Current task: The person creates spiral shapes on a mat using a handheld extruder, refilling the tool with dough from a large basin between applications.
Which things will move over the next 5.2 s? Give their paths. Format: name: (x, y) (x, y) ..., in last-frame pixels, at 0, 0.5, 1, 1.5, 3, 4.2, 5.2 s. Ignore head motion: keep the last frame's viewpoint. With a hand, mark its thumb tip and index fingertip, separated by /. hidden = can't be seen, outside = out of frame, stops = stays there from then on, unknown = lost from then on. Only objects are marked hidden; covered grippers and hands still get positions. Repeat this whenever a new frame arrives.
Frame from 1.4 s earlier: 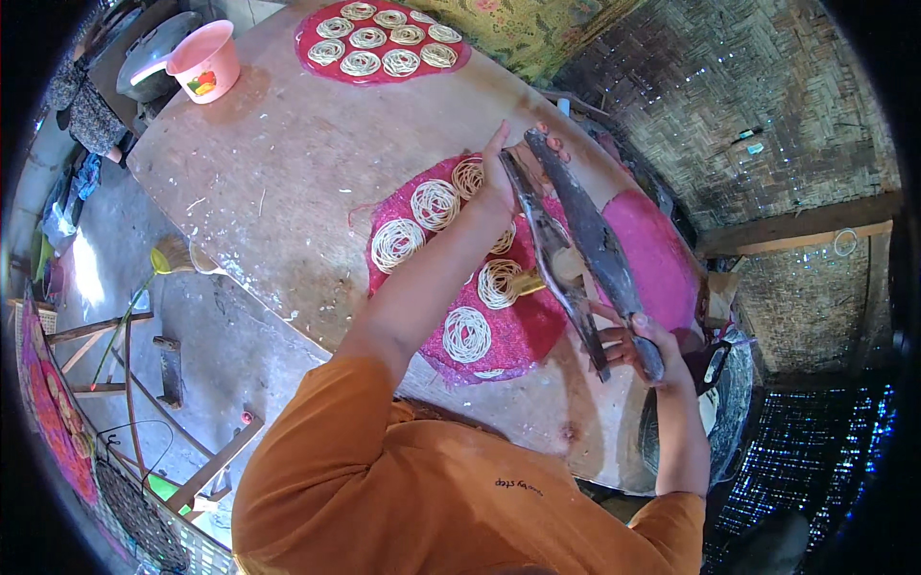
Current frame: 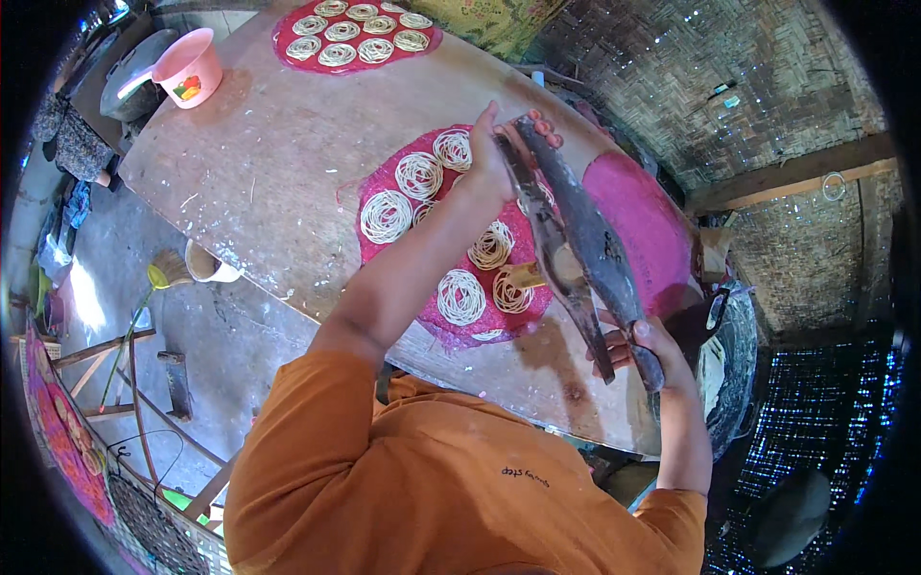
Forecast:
wooden hand extruder with brass nozzle: (578, 256) (561, 249) (590, 219) (598, 218) (626, 325) stops
large metal pot lid with red handle: hidden hidden (647, 502) (647, 502) (647, 502) (748, 447) hidden
left hand: (498, 103)/(526, 120) (503, 113)/(520, 132) (526, 91)/(542, 105) (532, 85)/(548, 100) (573, 250)/(573, 247) (444, 156)/(447, 165) (168, 371)/(170, 361)
right hand: (645, 327)/(602, 317) (614, 314)/(592, 322) (643, 257)/(615, 285) (652, 258)/(629, 290) (697, 483)/(701, 484) (800, 453)/(790, 470) (589, 151)/(595, 146)

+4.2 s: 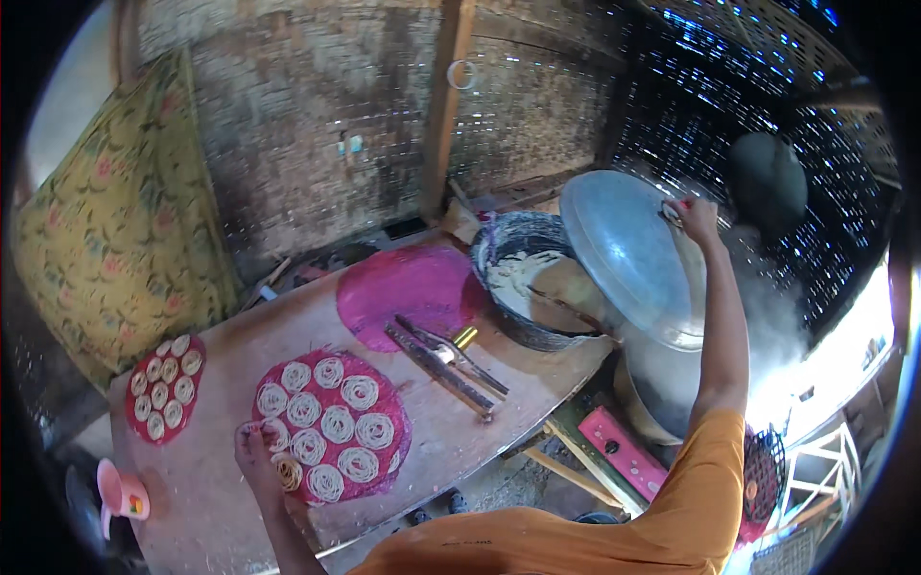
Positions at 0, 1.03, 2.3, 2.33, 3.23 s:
large metal pot lid with red handle: (636, 259) hidden hidden hidden (537, 255)
left hand: (251, 428)/(259, 428) outside unknown
right hand: (667, 200)/(683, 212) (312, 312)/(314, 302) outside outside (389, 341)/(393, 340)

